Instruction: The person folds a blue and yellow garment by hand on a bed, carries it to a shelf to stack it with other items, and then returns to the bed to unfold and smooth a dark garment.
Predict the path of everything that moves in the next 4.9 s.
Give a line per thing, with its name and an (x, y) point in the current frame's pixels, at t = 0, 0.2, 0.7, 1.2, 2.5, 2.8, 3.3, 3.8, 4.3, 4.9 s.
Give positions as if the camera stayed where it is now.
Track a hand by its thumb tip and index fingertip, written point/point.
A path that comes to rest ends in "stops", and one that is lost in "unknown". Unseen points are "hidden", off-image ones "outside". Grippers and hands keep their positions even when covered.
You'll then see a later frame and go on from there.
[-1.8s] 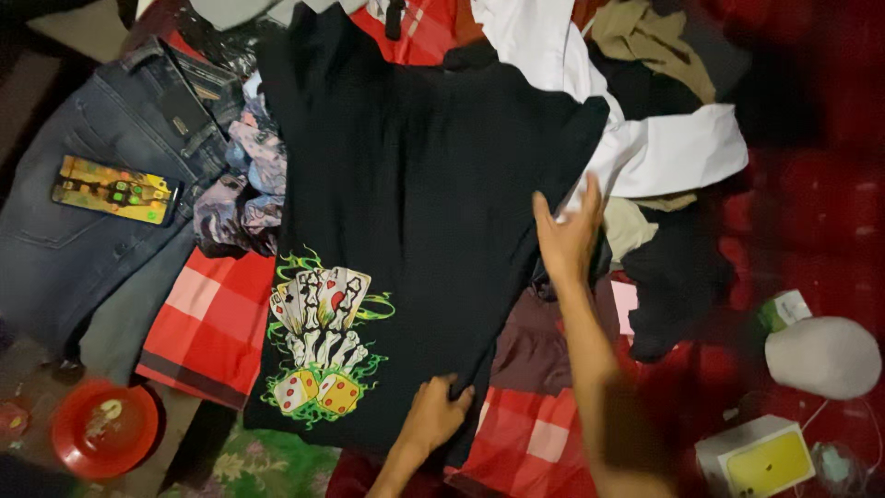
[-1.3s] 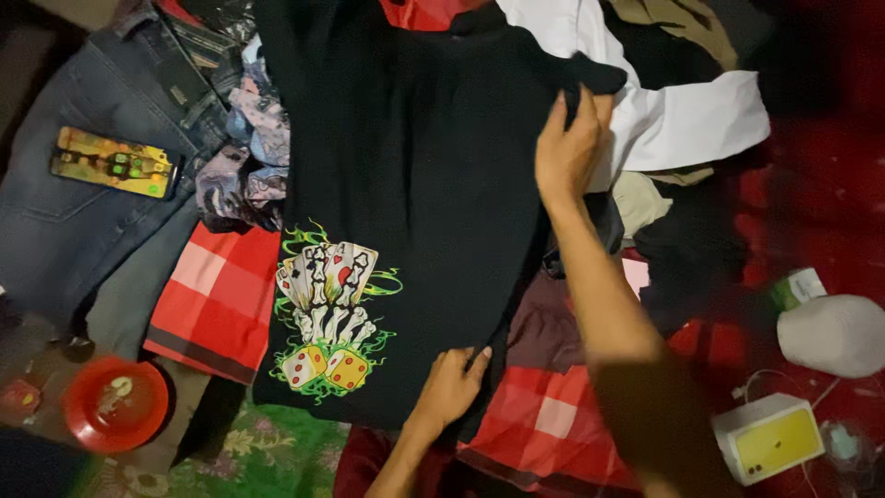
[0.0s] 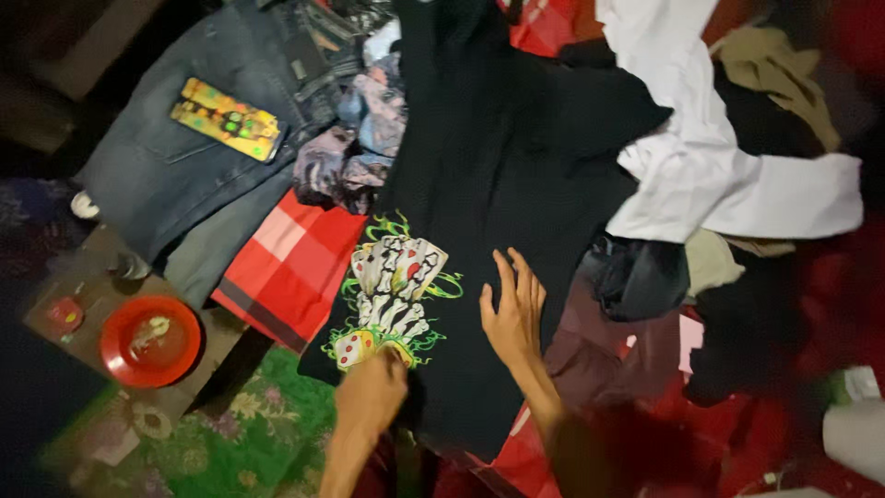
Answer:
black printed T-shirt: (477, 228) (479, 228) (483, 240) (494, 237) (500, 246) (514, 227) (526, 228) (528, 227) (527, 226) (534, 242)
left hand: (395, 366)/(392, 366) (343, 328)/(306, 297) (375, 360)/(364, 331) (396, 368)/(394, 343) (443, 395)/(444, 365) (441, 343)/(430, 299) (447, 330)/(457, 308) (529, 291)/(551, 260) (525, 274)/(541, 240) (445, 333)/(425, 295)
right hand: (488, 285)/(500, 248) (447, 253)/(443, 214) (432, 155)/(408, 142) (491, 80)/(478, 33) (550, 103)/(568, 60) (463, 232)/(458, 195) (416, 415)/(421, 390) (536, 281)/(538, 259) (480, 385)/(490, 335) (536, 368)/(566, 346)

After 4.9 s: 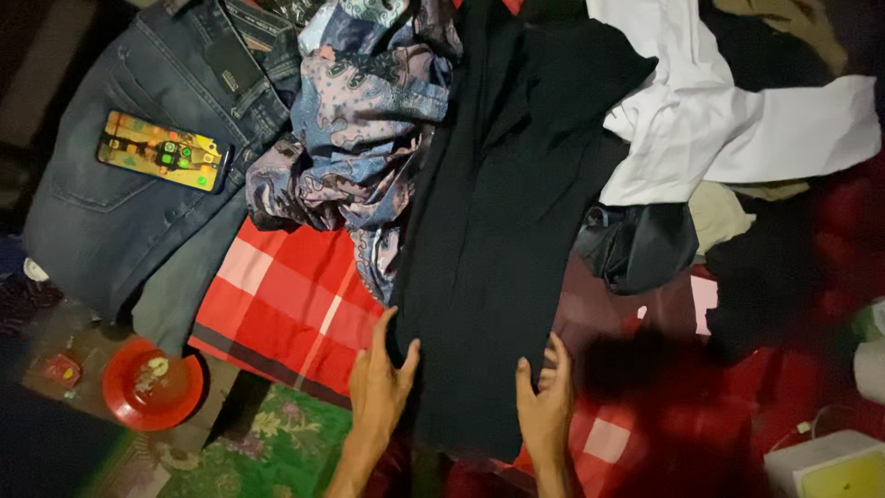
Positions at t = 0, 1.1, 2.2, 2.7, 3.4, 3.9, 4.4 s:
black printed T-shirt: (495, 232) (480, 256) (479, 221) (485, 220) (489, 229) (490, 227) (487, 242)
left hand: (416, 346)/(389, 310) (386, 412)/(418, 379) (410, 216)/(397, 225) (454, 285)/(457, 256) (446, 266)/(437, 228) (451, 265)/(444, 230) (456, 167)/(416, 153)
right hand: (520, 363)/(549, 334) (555, 414)/(549, 394) (549, 224)/(551, 234) (502, 274)/(513, 242) (544, 272)/(571, 243) (511, 263)/(522, 234) (549, 155)/(572, 155)

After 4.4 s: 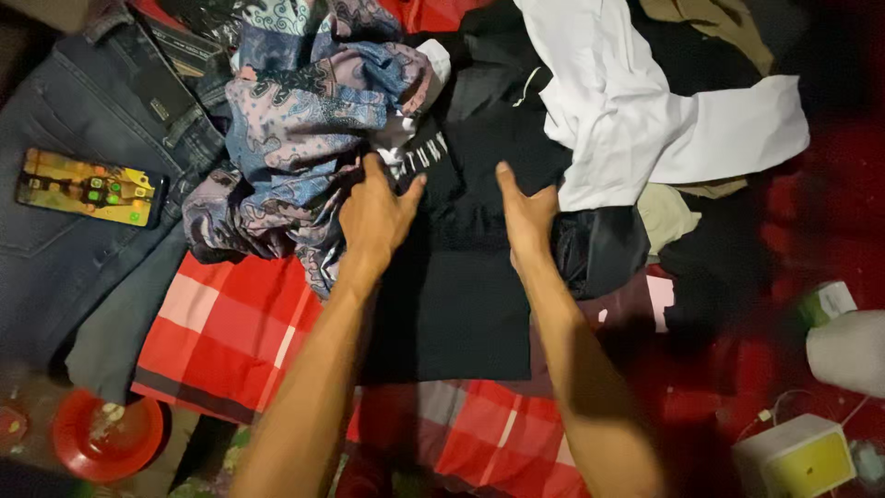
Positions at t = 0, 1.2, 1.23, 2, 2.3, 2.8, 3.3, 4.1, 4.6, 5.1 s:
black printed T-shirt: (454, 256) (447, 297) (448, 298) (447, 299) (438, 306) (443, 302) (433, 296) (434, 298) (437, 298) (440, 305)
left hand: (417, 182)/(376, 169) (382, 278)/(371, 281) (386, 281)/(374, 283) (361, 313)/(347, 309) (356, 335)/(337, 327) (429, 301)/(427, 259) (406, 279)/(377, 239) (349, 348)/(352, 341) (375, 343)/(366, 337) (351, 354)/(352, 352)
right hand: (510, 166)/(535, 164) (546, 379)/(525, 354) (549, 369)/(532, 345) (533, 283)/(543, 273) (516, 307)/(526, 296) (428, 291)/(425, 250) (469, 285)/(489, 247) (515, 337)/(519, 327) (503, 335)/(512, 327) (538, 341)/(534, 335)

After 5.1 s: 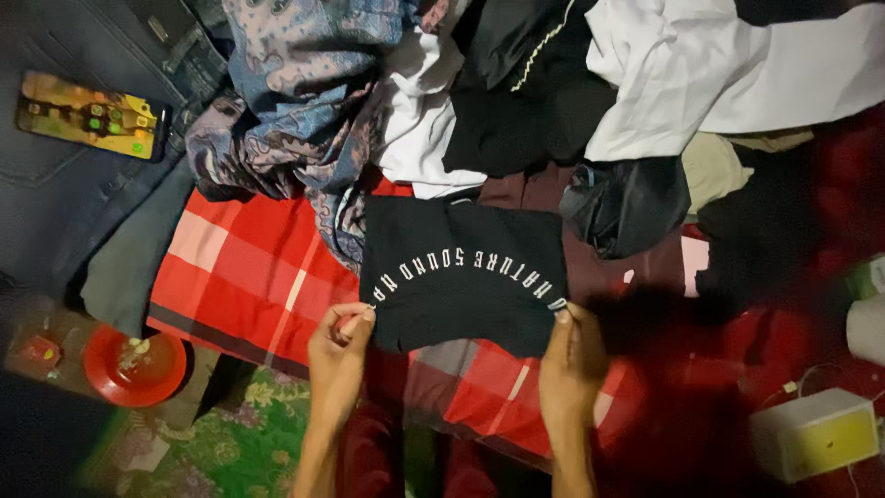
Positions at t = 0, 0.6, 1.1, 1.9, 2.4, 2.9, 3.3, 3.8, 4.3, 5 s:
black printed T-shirt: (463, 274) (460, 275) (459, 276) (462, 268) (466, 274) (452, 275) (456, 281) (470, 279) (464, 254) (456, 279)
left hand: (368, 319)/(369, 316) (382, 307)/(366, 290) (383, 279)/(371, 268) (454, 266)/(448, 227) (430, 260)/(392, 219) (444, 275)/(445, 230) (425, 256)/(409, 209) (426, 244)/(431, 209) (393, 318)/(426, 285) (431, 310)/(441, 275)
right hand: (567, 318)/(562, 311) (531, 319)/(540, 298) (535, 294)/(536, 280) (455, 259)/(458, 223) (515, 276)/(538, 238) (452, 267)/(456, 226) (514, 261)/(523, 217) (543, 259)/(543, 232) (552, 314)/(535, 291) (474, 286)/(463, 256)

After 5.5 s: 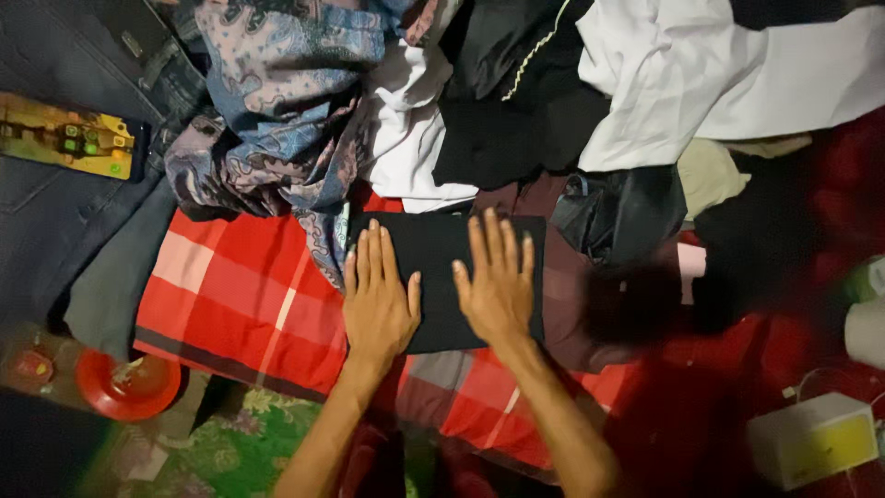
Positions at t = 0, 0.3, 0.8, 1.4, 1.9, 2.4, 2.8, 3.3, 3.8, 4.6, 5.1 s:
black printed T-shirt: (445, 282) (462, 283) (468, 277) (472, 277) (466, 292) (501, 333) (569, 466) hidden hidden hidden hidden
left hand: (416, 276)/(381, 233) (395, 272)/(376, 227) (462, 253)/(448, 210) (444, 240)/(417, 193) (467, 261)/(457, 206) (461, 281)/(435, 272) (394, 268)/(478, 303) unknown
right hand: (455, 264)/(475, 220) (522, 260)/(550, 219) (461, 254)/(467, 217) (537, 268)/(562, 238) (491, 364)/(496, 346) (538, 379)/(539, 337) outside unknown

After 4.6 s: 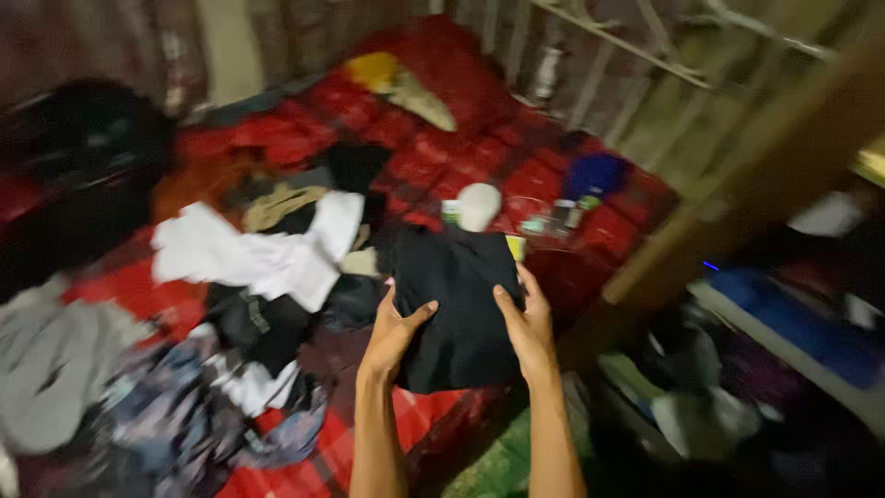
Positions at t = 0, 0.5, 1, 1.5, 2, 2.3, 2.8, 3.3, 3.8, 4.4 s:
black printed T-shirt: (456, 310) (696, 368) outside outside outside outside outside outside outside outside
left hand: (437, 306)/(424, 274) (687, 334)/(666, 302) outside outside outside outside outside outside outside outside
right hand: (499, 287)/(509, 265) (769, 365)/(778, 349) outside outside outside outside outside outside outside outside

